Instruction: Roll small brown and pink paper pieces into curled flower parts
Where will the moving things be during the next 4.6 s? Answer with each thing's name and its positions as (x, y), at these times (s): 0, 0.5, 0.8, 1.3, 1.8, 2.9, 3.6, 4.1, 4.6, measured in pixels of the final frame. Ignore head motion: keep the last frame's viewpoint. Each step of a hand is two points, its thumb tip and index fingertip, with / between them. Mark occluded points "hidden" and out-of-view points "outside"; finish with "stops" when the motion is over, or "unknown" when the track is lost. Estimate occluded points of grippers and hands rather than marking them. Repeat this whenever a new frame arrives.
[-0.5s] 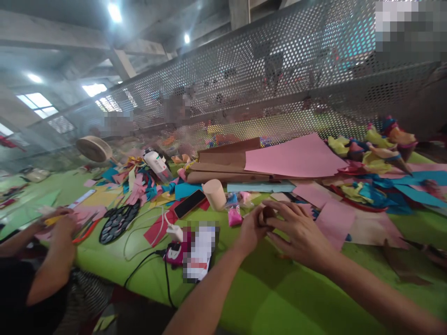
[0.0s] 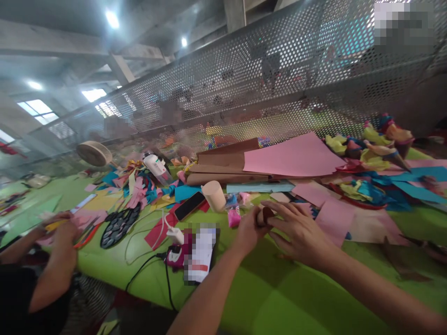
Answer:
small brown paper cone: (264, 217) (240, 201) (242, 202) (259, 210) (265, 217) (266, 218) (262, 213) (266, 219) hidden
beige paper strip: hidden (258, 215) (270, 206) (280, 225) (274, 210) (270, 211) (270, 211) (270, 218) hidden
left hand: (276, 226)/(266, 215) (251, 201)/(247, 201) (256, 203)/(252, 195) (276, 218)/(270, 217) (277, 222)/(271, 217) (277, 225)/(269, 219) (283, 221)/(272, 209) (285, 226)/(271, 220) unknown
right hand: (273, 226)/(266, 226) (272, 213)/(265, 211) (275, 203)/(276, 211) (276, 212)/(276, 210) (287, 212)/(280, 211) (275, 216)/(268, 216) (277, 216)/(276, 211) (277, 220)/(269, 219) (278, 220)/(278, 225)

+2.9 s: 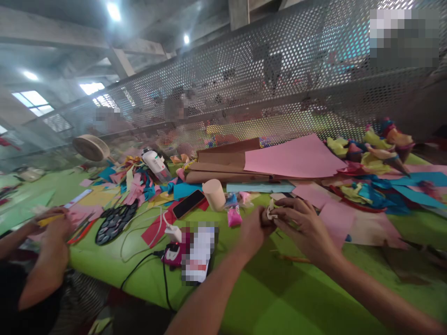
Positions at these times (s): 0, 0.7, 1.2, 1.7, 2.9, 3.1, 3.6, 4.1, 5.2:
left hand: (277, 225)/(270, 219) (284, 222)/(272, 209) (286, 227)/(272, 220) unknown
right hand: (276, 217)/(269, 216) (278, 216)/(278, 211) (279, 221)/(270, 220) (280, 220)/(279, 226) (275, 224)/(264, 213) (274, 229)/(266, 219) (277, 225)/(270, 224) (275, 232)/(264, 227) (275, 226)/(267, 220)

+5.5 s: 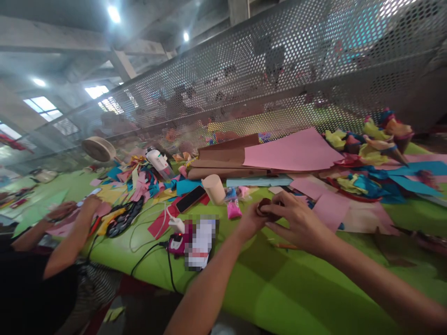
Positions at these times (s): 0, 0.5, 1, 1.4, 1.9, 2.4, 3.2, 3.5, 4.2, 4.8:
small brown paper cone: (264, 207) (260, 199) (267, 205) (268, 211) (261, 209) (253, 201) (257, 205) (250, 200) (266, 212) (271, 216)
small pink paper piece: hidden (295, 201) (295, 201) (295, 201) (295, 201) (294, 206) (277, 208) (272, 196) (287, 199) (279, 209)
left hand: (282, 220)/(273, 212) (278, 208)/(270, 199) (283, 212)/(274, 210) (279, 219)/(267, 218) (272, 217)/(264, 214) (269, 205)/(260, 206) (275, 208)/(265, 208) (270, 203)/(263, 201) (284, 220)/(273, 214) (293, 230)/(278, 220)
right hand: (268, 218)/(260, 211) (294, 190)/(287, 184) (292, 196)/(287, 191) (271, 222)/(266, 218) (274, 214)/(269, 210) (300, 209)/(290, 194) (283, 210)/(278, 201) (300, 193)/(285, 190) (295, 200)/(294, 194) (283, 210)/(281, 209)

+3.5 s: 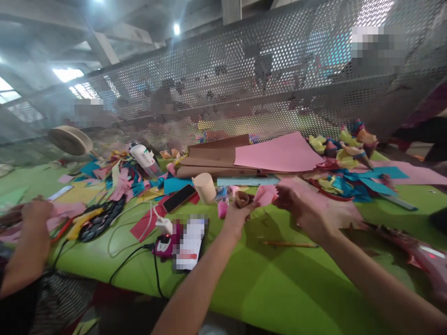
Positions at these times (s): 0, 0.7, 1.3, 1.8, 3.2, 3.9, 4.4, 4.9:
small brown paper cone: (242, 199) (257, 211) (262, 215) (267, 214) (263, 212) (263, 214) (264, 218) (261, 216)
small pink paper piece: (265, 195) (281, 198) (273, 207) (277, 203) (279, 208) (276, 210) (274, 213) (271, 210)
left hand: (262, 202)/(254, 200) (274, 219)/(264, 213) (283, 228)/(268, 218) (272, 213)/(274, 210) (274, 212)/(271, 213) (284, 231)/(274, 212) (286, 238)/(279, 209) (285, 228)/(277, 208)
right hand: (290, 193)/(275, 189) (286, 199)/(284, 194) (275, 209)/(272, 208) (279, 207)/(273, 203) (282, 206)/(268, 203) (275, 206)/(274, 204) (271, 210)/(273, 209) (267, 211)/(268, 211)

